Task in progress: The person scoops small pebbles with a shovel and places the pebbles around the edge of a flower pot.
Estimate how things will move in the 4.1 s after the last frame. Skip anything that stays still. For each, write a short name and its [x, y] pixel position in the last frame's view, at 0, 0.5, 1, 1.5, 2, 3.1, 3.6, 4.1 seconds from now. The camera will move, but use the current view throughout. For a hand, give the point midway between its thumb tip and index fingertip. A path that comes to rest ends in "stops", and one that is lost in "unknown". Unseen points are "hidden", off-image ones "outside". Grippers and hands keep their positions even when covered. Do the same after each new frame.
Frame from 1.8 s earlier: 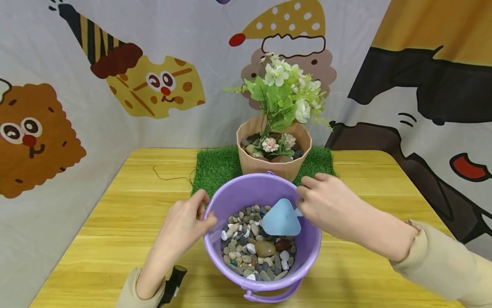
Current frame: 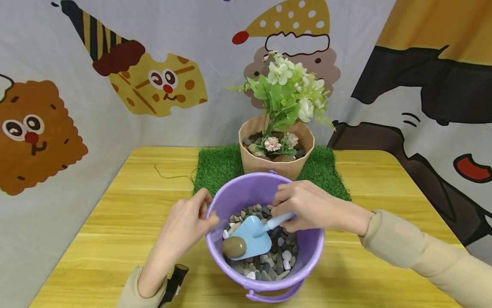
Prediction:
light blue toy shovel: [260, 233] [281, 200] [302, 172] [308, 157] [306, 148] [272, 137] [266, 139] [266, 133]
large olive-brown pebble: [234, 247] [253, 207] [274, 174] [282, 156] [279, 144] [253, 132] [251, 131] hidden
right hand: [280, 222] [307, 193] [328, 168] [336, 155] [330, 145] [291, 139] [283, 138] [285, 138]

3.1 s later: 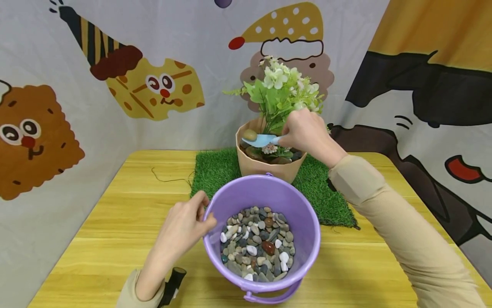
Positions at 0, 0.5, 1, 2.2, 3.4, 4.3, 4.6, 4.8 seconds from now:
light blue toy shovel: [268, 140] [262, 141] [263, 136] [267, 194] [262, 230] [262, 238] stops
right hand: [287, 142] [279, 141] [281, 141] [295, 196] [286, 227] [283, 233] stops

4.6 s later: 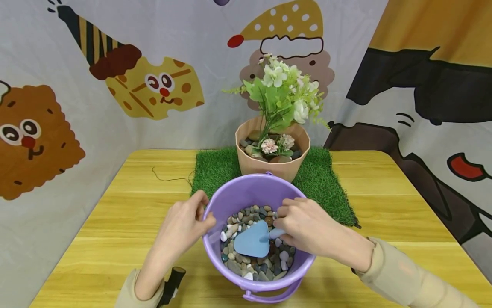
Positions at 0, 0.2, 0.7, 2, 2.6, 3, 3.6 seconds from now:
left hand: [212, 214] [212, 214] [212, 214] [235, 151] [238, 146] [239, 145] [241, 139]
right hand: [282, 233] [282, 233] [283, 234] [313, 148] [312, 148] [310, 149] [317, 145]

